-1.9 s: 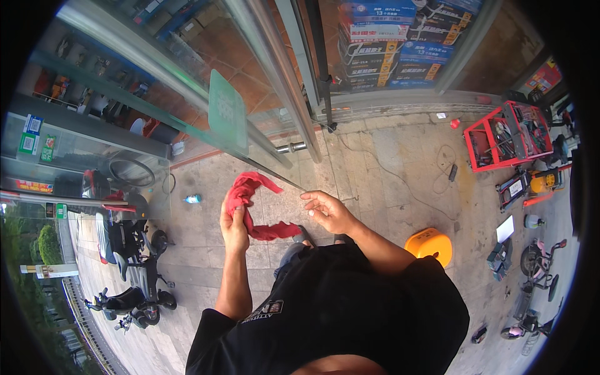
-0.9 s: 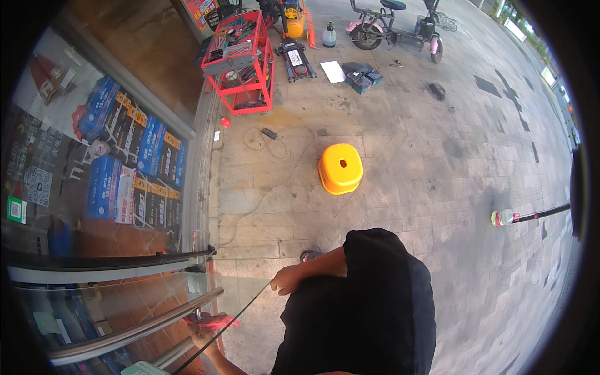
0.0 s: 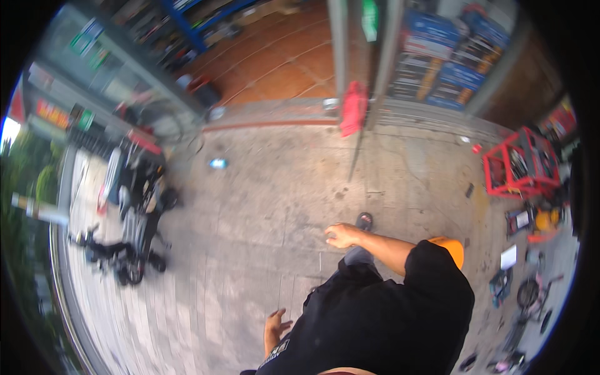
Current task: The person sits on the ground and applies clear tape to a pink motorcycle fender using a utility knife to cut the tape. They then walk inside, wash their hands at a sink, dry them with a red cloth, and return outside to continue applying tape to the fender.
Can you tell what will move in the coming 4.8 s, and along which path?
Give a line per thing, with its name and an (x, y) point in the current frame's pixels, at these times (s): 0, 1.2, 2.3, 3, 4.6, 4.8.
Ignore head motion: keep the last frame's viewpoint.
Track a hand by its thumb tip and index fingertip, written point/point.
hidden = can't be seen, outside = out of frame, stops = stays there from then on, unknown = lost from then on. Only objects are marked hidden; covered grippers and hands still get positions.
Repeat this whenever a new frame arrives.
left hand: (286, 308)/(282, 308) (220, 356)/(223, 354) (131, 331)/(132, 332) (106, 307)/(108, 308) (94, 206)/(95, 206) (108, 196)/(110, 196)
right hand: (327, 243)/(326, 234) (165, 320)/(165, 318) (107, 287)/(108, 287) (112, 287)/(114, 287) (101, 206)/(101, 205) (100, 202)/(102, 200)

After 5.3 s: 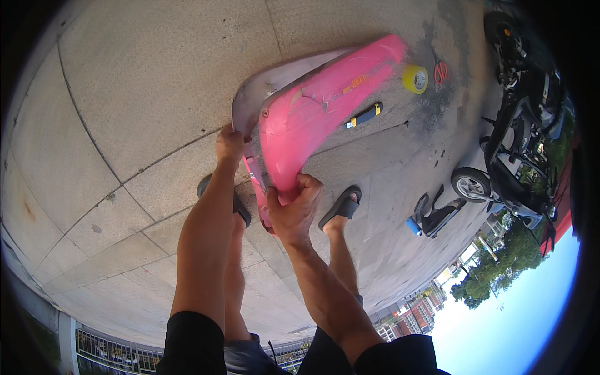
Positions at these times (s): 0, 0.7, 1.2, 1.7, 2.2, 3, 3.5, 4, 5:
pink motorcycle fender: (292, 117) (366, 238) (383, 188) (346, 154) (342, 138) (340, 126) stops
black and yellow utility knife: (365, 115) (365, 115) (365, 115) (365, 115) (365, 115) (369, 117) (382, 136) stops
yellowish roll of clear tape: (415, 79) (415, 79) (415, 79) (415, 79) (415, 79) (415, 79) (417, 79) (481, 167) (178, 304)
left hand: (242, 130)/(239, 129) (249, 298)/(205, 275) (340, 268)/(291, 266) (354, 212)/(335, 193) (356, 188)/(339, 179) (334, 193)/(307, 175) (327, 256)/(321, 238) (363, 284)/(366, 263) (141, 369)/(143, 361)
right hand: (275, 190)/(300, 177) (376, 273)/(410, 241) (377, 204)/(388, 178) (350, 171)/(350, 157) (333, 163)/(331, 155) (367, 126)/(369, 112) (397, 86)/(404, 78) (453, 174)/(444, 160) (167, 321)/(174, 302)

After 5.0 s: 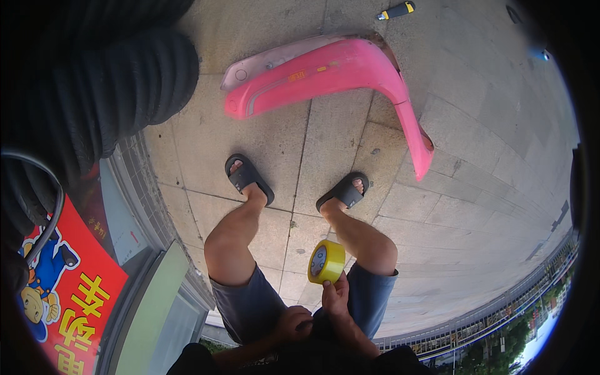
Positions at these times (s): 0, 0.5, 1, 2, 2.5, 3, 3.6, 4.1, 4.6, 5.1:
yellowish roll of clear tape: (326, 262) (293, 144) (275, 138) (290, 164) (297, 178) (295, 192) (295, 194) stops
left hand: (310, 323)/(309, 314) (290, 162)/(298, 145) (283, 150)/(295, 128) (299, 174)/(307, 116) (294, 172)/(309, 151) (294, 192)/(306, 176) (294, 192)/(302, 179) stops
right hand: (324, 278)/(328, 264) (320, 156)/(314, 142) (298, 162)/(296, 140) (313, 172)/(303, 149) (331, 169)/(318, 158) (324, 174)/(315, 168) (321, 172)/(314, 170) stops

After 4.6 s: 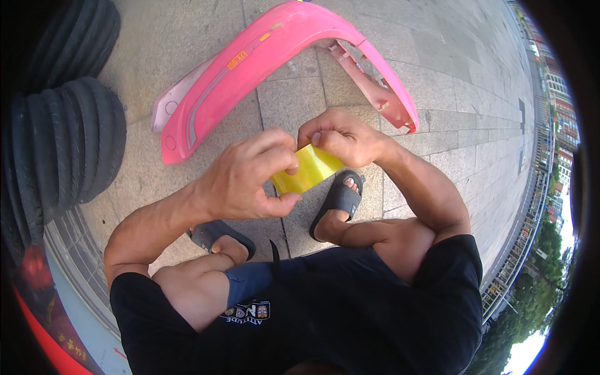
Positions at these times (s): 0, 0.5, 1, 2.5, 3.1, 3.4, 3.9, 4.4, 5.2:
yellowish roll of clear tape: (307, 170) (307, 172) (306, 171) (306, 175) (305, 183) (305, 186) (307, 184) (307, 179) (276, 113)
left hand: (291, 193)/(298, 162) (290, 196)/(296, 165) (292, 194)/(296, 161) (292, 198)/(300, 156) (287, 170)/(289, 162) (281, 171)/(286, 164) (286, 174)/(293, 162) (283, 158)/(284, 153) (221, 102)/(225, 100)
right hand: (316, 142)/(303, 152) (314, 146)/(304, 157) (315, 145)/(304, 154) (315, 150)/(303, 159) (310, 156)/(296, 165) (307, 156)/(296, 166) (309, 157)/(302, 167) (295, 122)/(270, 139) (289, 143)/(289, 126)

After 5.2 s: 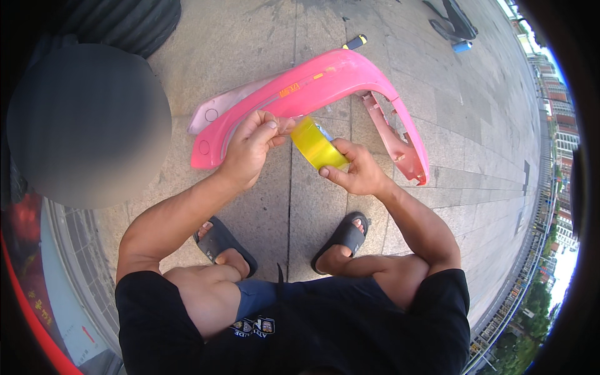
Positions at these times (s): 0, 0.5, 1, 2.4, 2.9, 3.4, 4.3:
yellowish roll of clear tape: (318, 145) (281, 141) (245, 129) (209, 137) (218, 132) (197, 175) (186, 178)
left hand: (274, 123)/(277, 122) (254, 108)/(248, 107) (206, 114)/(196, 113) (223, 176)/(212, 141) (213, 156)/(234, 104) (190, 185)/(217, 159) (193, 172)/(200, 170)
right hand: (323, 174)/(323, 160) (309, 174)/(315, 141) (225, 198)/(218, 165) (217, 131)/(211, 122) (324, 32)/(323, 34) (349, 86)/(350, 86) (347, 82)/(349, 84)

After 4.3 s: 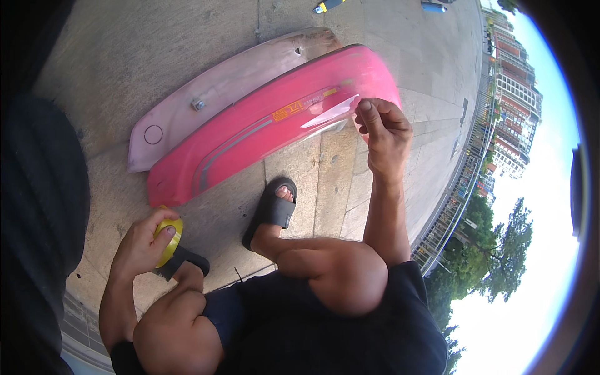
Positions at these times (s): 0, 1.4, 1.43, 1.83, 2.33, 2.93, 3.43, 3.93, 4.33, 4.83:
yellowish roll of clear tape: (166, 239) (157, 233) (157, 233) (160, 242) (163, 249) (159, 233) (159, 232) (159, 226) (160, 225) (157, 219)
left hand: (171, 230)/(173, 219) (159, 213)/(161, 212) (159, 213)/(162, 212) (160, 224)/(163, 221) (164, 231)/(168, 228) (160, 212)/(161, 207) (162, 209)/(162, 206) (161, 200)/(160, 201) stops
right hand: (363, 103)/(361, 102) (359, 97)/(361, 93) (362, 98)/(364, 93) (383, 103)/(383, 98) (372, 102)/(375, 97) (349, 93)/(356, 92) (346, 92)/(351, 90) stops

